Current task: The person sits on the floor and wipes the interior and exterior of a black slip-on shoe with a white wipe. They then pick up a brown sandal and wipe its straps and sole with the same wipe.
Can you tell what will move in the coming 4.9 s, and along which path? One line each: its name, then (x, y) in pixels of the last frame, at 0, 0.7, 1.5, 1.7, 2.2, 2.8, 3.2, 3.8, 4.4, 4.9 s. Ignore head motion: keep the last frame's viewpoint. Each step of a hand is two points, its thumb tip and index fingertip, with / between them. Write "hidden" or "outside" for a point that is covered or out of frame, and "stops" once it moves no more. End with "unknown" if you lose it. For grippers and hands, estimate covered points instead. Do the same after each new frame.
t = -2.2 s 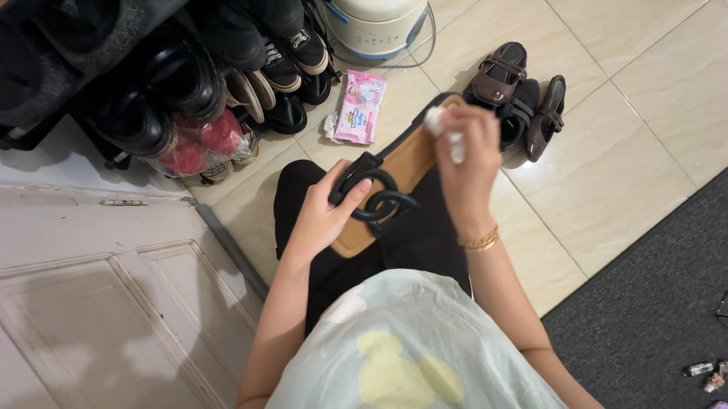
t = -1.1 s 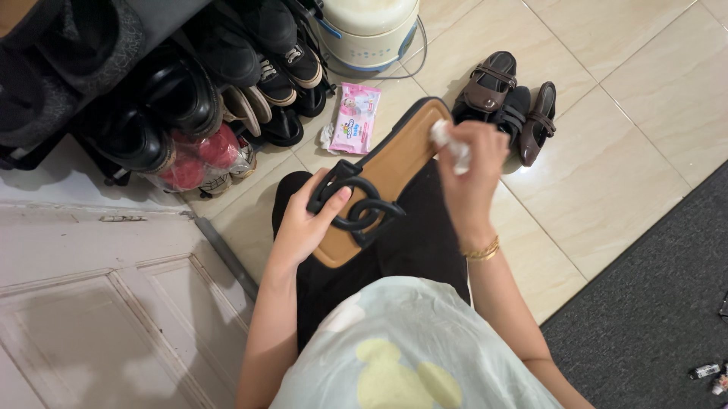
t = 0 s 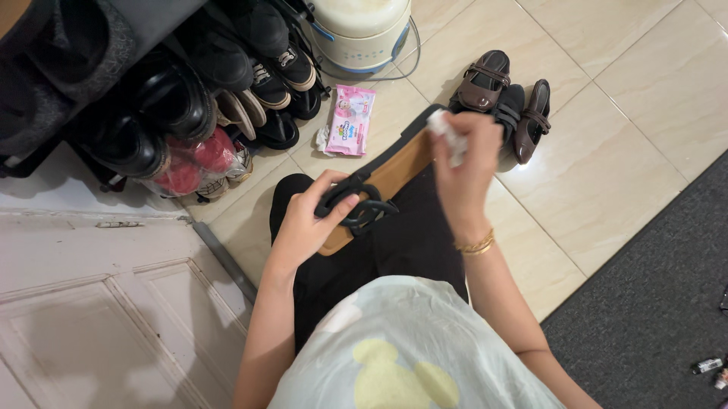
black sandal with tan insole and ring strap: (381, 178) (374, 162) (367, 171) (370, 179) (392, 195) (402, 190) (411, 194) (391, 193) (373, 191) (357, 197)
crumpled white wipe: (447, 134) (421, 155) (412, 162) (455, 133) (452, 136) (431, 164) (443, 165) (418, 174) (397, 180) (379, 193)
left hand: (357, 198)/(349, 182) (342, 212)/(345, 166) (335, 215)/(339, 175) (337, 216)/(338, 184) (371, 246)/(361, 193) (408, 196)/(399, 168) (414, 200)/(406, 177) (390, 201)/(385, 173) (369, 199)/(364, 175) (361, 197)/(350, 185)
right hand: (431, 135)/(441, 122) (412, 155)/(413, 133) (408, 158)/(411, 147) (447, 128)/(442, 124) (442, 136)/(442, 129) (417, 163)/(419, 155) (428, 158)/(427, 150) (415, 170)/(407, 167) (391, 181)/(386, 175) (374, 195)/(378, 181)

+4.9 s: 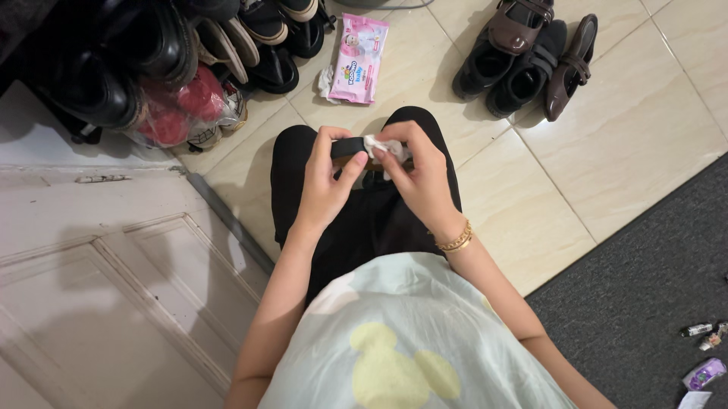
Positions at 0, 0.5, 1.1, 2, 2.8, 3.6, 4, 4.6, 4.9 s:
crumpled white wipe: (384, 149) (376, 149) (397, 153) (433, 157) (406, 152) (428, 155) (409, 149) (412, 152) (425, 150)
left hand: (364, 152)/(351, 137) (356, 147)/(344, 137) (359, 156)/(342, 143) (344, 153)/(326, 149) (335, 150)/(318, 150) (322, 149)/(309, 150) (322, 149)/(310, 150) (317, 151)/(306, 153) (304, 152)/(295, 154)
right hand: (378, 151)/(383, 135) (368, 155)/(374, 142) (387, 153)/(389, 144) (425, 150)/(424, 144) (406, 153)/(403, 143) (424, 153)/(423, 146) (409, 150)/(408, 143) (411, 153)/(408, 146) (427, 149)/(421, 148)

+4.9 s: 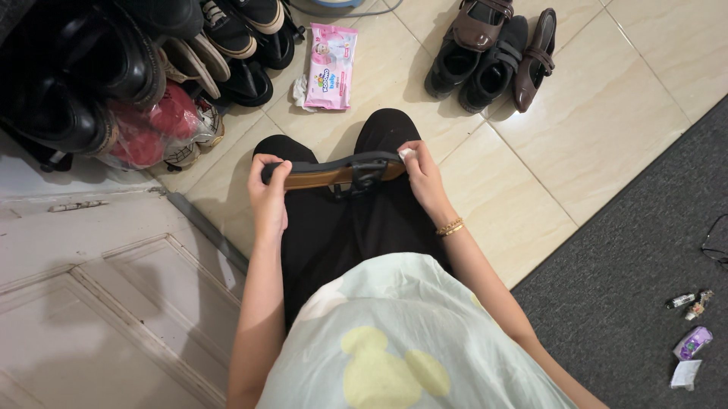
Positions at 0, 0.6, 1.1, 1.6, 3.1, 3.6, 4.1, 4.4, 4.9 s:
black sandal with tan insole and ring strap: (336, 173) (371, 171) (385, 137) (385, 136) (383, 144) (354, 142) (357, 152) stops
crumpled white wipe: (406, 153) (410, 125) (426, 112) (424, 112) (420, 141) (381, 143) (383, 143) (411, 158) (403, 153)
left hand: (287, 164)/(278, 166) (336, 162)/(332, 146) (374, 150)/(368, 129) (369, 149)/(365, 126) (366, 141)/(359, 130) (347, 140)/(340, 132) (344, 144)/(328, 136) (338, 140)/(317, 134) (319, 133)/(306, 130)
right hand: (408, 153)/(403, 152) (400, 126)/(400, 111) (418, 110)/(410, 101) (419, 105)/(406, 98) (415, 137)/(418, 131) (377, 152)/(372, 135) (383, 152)/(379, 131) (404, 161)/(398, 148) (399, 158)/(394, 146)

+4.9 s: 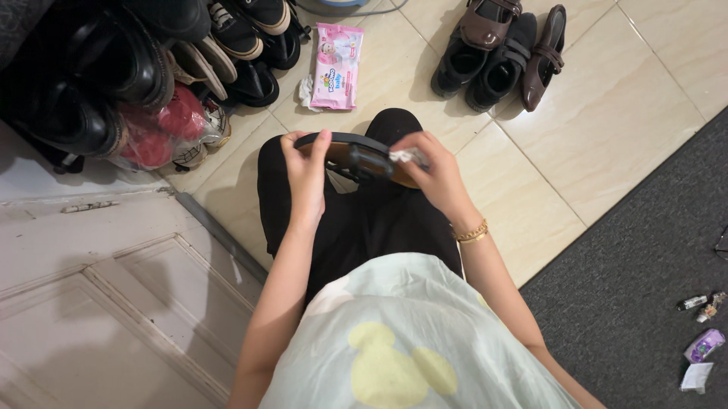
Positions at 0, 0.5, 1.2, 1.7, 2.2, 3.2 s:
black sandal with tan insole and ring strap: (362, 155) (358, 155) (359, 158) (366, 141) (362, 135) (371, 127)
crumpled white wipe: (406, 157) (402, 156) (418, 129) (415, 125) (406, 141) (391, 122)
left hand: (322, 136)/(308, 133) (309, 134)/(300, 135) (306, 140)/(311, 137) (299, 143)/(306, 137) (295, 142)/(304, 140) (308, 138)/(315, 131)
right hand: (402, 161)/(397, 150) (397, 161)/(396, 148) (411, 127)/(412, 117) (410, 132)/(412, 115) (393, 142)/(394, 127) (391, 131)/(385, 115)

